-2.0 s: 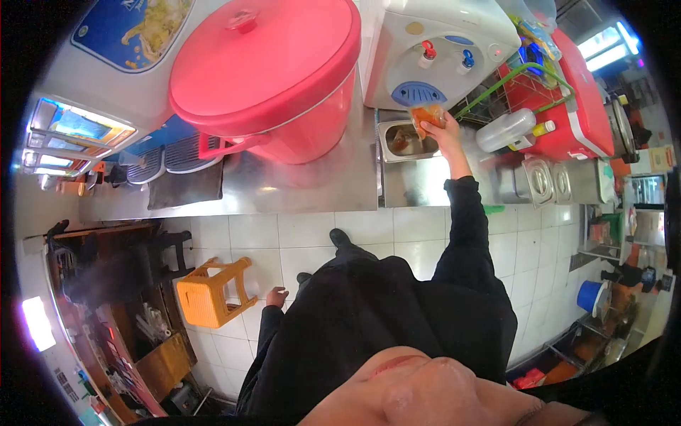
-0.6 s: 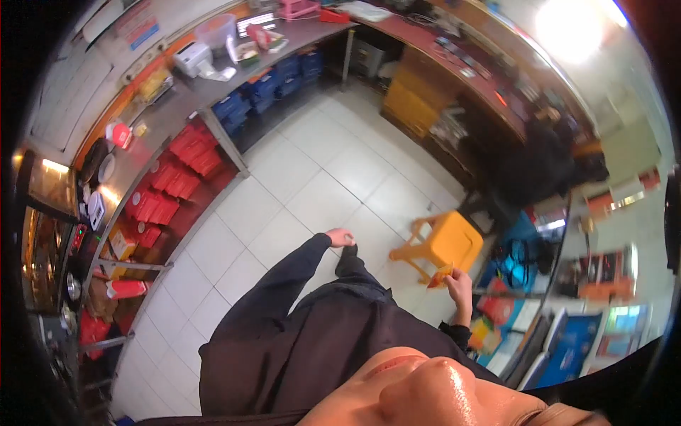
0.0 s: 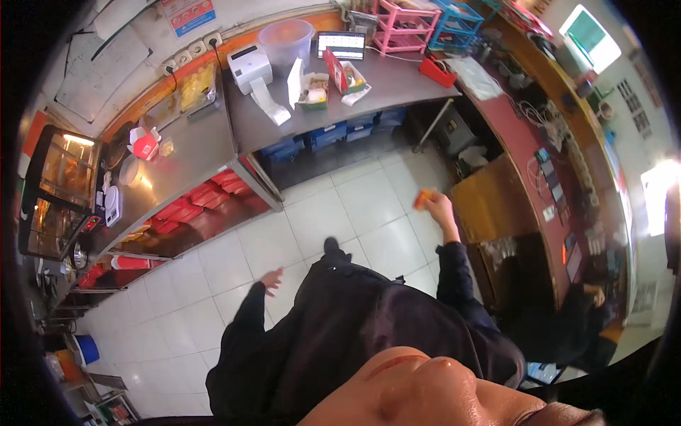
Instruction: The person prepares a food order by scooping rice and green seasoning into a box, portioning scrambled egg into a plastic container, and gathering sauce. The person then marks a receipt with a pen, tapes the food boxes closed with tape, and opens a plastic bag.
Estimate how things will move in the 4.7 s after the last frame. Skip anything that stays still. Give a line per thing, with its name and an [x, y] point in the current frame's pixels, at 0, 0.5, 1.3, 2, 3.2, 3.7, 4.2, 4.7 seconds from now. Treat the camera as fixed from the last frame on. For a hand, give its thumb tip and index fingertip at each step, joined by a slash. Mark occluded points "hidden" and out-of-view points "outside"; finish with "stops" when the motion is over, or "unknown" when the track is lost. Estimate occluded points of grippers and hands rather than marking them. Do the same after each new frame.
small bag of orange sauce: [424, 199] [364, 70] [350, 66] stops
receipt with orange highlighted lines: [356, 95] [356, 95] [385, 101] [403, 48] [459, 4] stops
black pen: hidden hidden hidden hidden [491, 32] [494, 18] [490, 20] [489, 21]
left hand: [285, 268]/[284, 275] [352, 138]/[343, 141] [378, 106]/[376, 110] [400, 52]/[403, 55] outside outside outside outside
right hand: [424, 201]/[426, 199] [364, 69]/[367, 70] [432, 75]/[433, 77] [431, 39]/[433, 36] [482, 26]/[474, 25] [486, 16]/[483, 13] [478, 16]/[477, 14] [473, 18]/[471, 14]

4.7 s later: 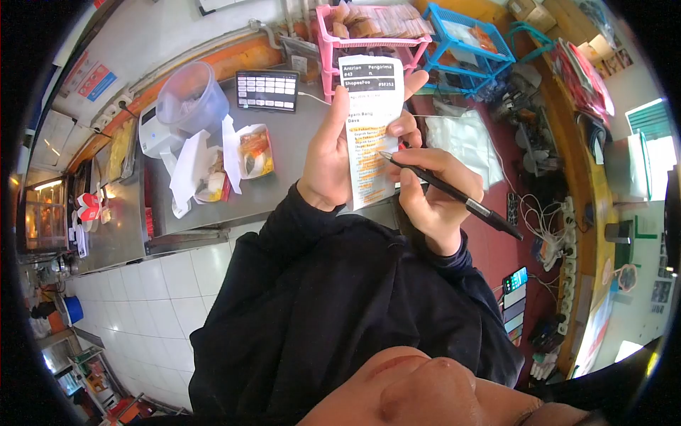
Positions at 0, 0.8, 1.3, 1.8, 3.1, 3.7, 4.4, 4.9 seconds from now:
receipt with orange highlighted lines: [371, 131] [362, 130] [356, 128] [357, 126] [361, 137] [360, 135] [498, 190] [565, 254]
black pen: [452, 194] [449, 193] [454, 193] [462, 196] [462, 198] [461, 202] [523, 262] [556, 312]
left hand: [331, 82]/[416, 80] [321, 79]/[405, 77] [317, 78]/[400, 75] [319, 76]/[395, 69] [323, 98]/[397, 84] [318, 96]/[394, 78] [508, 159]/[525, 164] [580, 231]/[583, 243]
right hand: [401, 172]/[400, 155] [393, 169]/[394, 157] [403, 168]/[401, 158] [437, 167]/[439, 153] [419, 172]/[410, 163] [408, 175]/[414, 168] [508, 233]/[512, 227] [558, 287]/[561, 280]

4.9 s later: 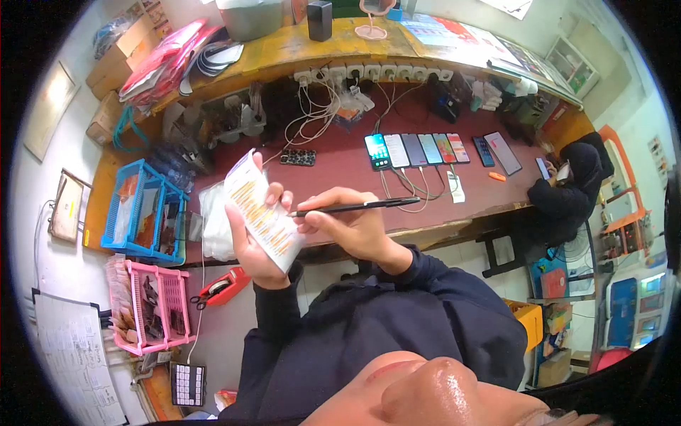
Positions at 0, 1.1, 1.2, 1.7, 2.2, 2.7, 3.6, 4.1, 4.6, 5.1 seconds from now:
receipt with orange highlighted lines: [263, 211] [472, 87] [484, 84] [499, 74] [504, 77] [502, 80] [448, 31] [454, 40] stops
black pen: [356, 207] [532, 144] [536, 136] [529, 100] [538, 92] [537, 92] [509, 6] [475, 1] [469, 0] outside
curled black-and-white receipt: [520, 87] [520, 87] [520, 87] [520, 87] [518, 89] [518, 89] [499, 8] outside outside outside
left hand: [221, 206]/[258, 161] [467, 88]/[479, 109] [483, 85]/[492, 105] [508, 77]/[497, 76] [514, 85]/[505, 80] [512, 87]/[502, 82] [456, 39]/[452, 26] stops
right hand: [310, 218]/[304, 208] [519, 135]/[513, 125] [526, 130]/[520, 121] [521, 91]/[522, 90] [525, 85]/[529, 84] [526, 89]/[528, 83] [508, 10]/[508, 6] [485, 5]/[482, 2] [479, 4]/outside [473, 0]/outside

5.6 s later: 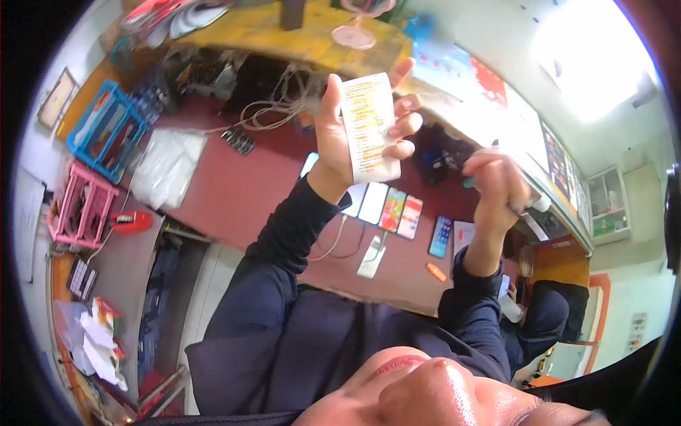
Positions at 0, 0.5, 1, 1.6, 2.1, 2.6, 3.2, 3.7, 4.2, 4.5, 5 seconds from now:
small bag of orange sauce: hidden hidden hidden hidden [101, 314] [101, 314] [101, 314] [101, 314] [101, 314] [102, 303] [101, 293]
receipt with orange highlighted lines: [370, 128] [129, 280] [116, 344] [127, 388] [86, 375] [69, 356] [49, 280] [107, 238] [107, 271] stops
black pen: [509, 194] [237, 340] [188, 399] outside [101, 404] [73, 370] [43, 264] [110, 207] [88, 228] hidden hidden
red takeaway box with rice, egg and sauce: [104, 323] [104, 323] [104, 323] [104, 323] [104, 323] [104, 323] [104, 323] [104, 323] [107, 319] [110, 309] [103, 296]
left hand: [320, 75]/[413, 69] [95, 286]/[118, 207] [92, 362]/[84, 306] [112, 419]/[101, 378] unknown
right hand: [495, 156]/[474, 159] [229, 342]/[223, 305] [154, 369]/[160, 372] [148, 420]/[137, 413] [94, 396]/[90, 393] [74, 372]/[71, 369] [45, 280]/[44, 279] [107, 218]/[109, 216] [88, 233]/[85, 228] [101, 274]/[97, 269] [102, 267]/[99, 257]

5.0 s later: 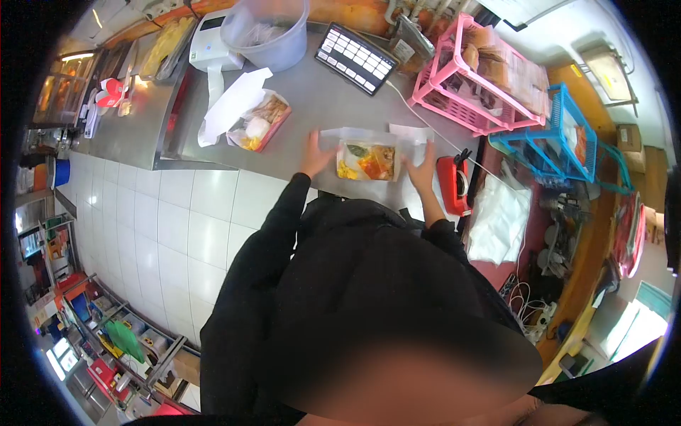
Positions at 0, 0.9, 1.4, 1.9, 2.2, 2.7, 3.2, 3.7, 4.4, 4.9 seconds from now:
red takeaway box with rice, egg and sauce: [368, 159] [374, 168] [373, 168] [374, 164] [374, 166] [385, 169] [394, 174] [425, 165] [364, 165] [352, 180]
strip of clear tape: hidden hidden hidden hidden hidden hidden [461, 222] [426, 188] hidden hidden
left hand: [337, 140]/[328, 132] [350, 145]/[348, 155] [356, 151]/[349, 147] [355, 179]/[376, 174] [358, 183]/[377, 168] [369, 184]/[387, 149] [388, 188]/[393, 151] [417, 193]/[413, 149] [366, 179]/[355, 145] [237, 141]/[239, 144]
right hand: [406, 152]/[418, 141] [403, 163]/[397, 169] [396, 166]/[404, 164] [376, 189]/[375, 156] [370, 188]/[378, 160] [471, 197]/[469, 195] [462, 222]/[464, 228] [426, 190]/[430, 203] [371, 195]/[373, 197] [275, 99]/[277, 90]

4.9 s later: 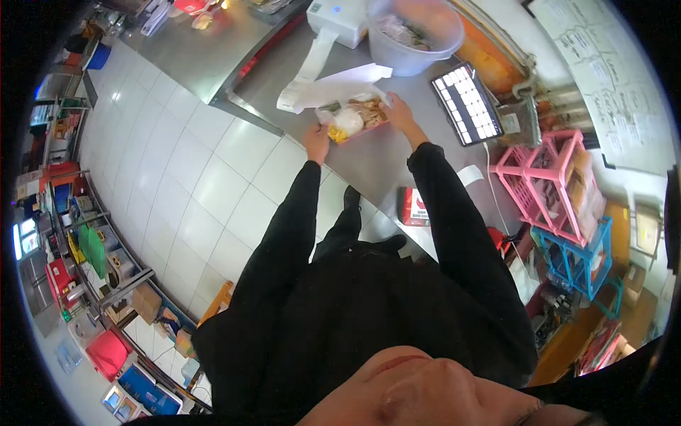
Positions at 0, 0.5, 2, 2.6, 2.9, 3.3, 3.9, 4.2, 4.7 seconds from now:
red takeaway box with rice, egg and chicken: [353, 114] [425, 175] [446, 214] [446, 212] [447, 213] [440, 209] [445, 214] [446, 214] [453, 220]
left hand: [324, 125]/[322, 127] [391, 166]/[389, 163] [430, 204]/[426, 197] [431, 192]/[425, 192] [431, 193]/[427, 197] [429, 190]/[422, 191] [421, 225]/[452, 215] [425, 229]/[446, 225] [432, 232]/[463, 202]
right hand: [384, 104]/[388, 95] [452, 189]/[455, 184] [462, 225]/[464, 213] [474, 219]/[462, 220] [477, 218]/[465, 216] [461, 216]/[456, 215] [441, 240]/[456, 205] [444, 239]/[451, 214] [496, 258]/[504, 251]

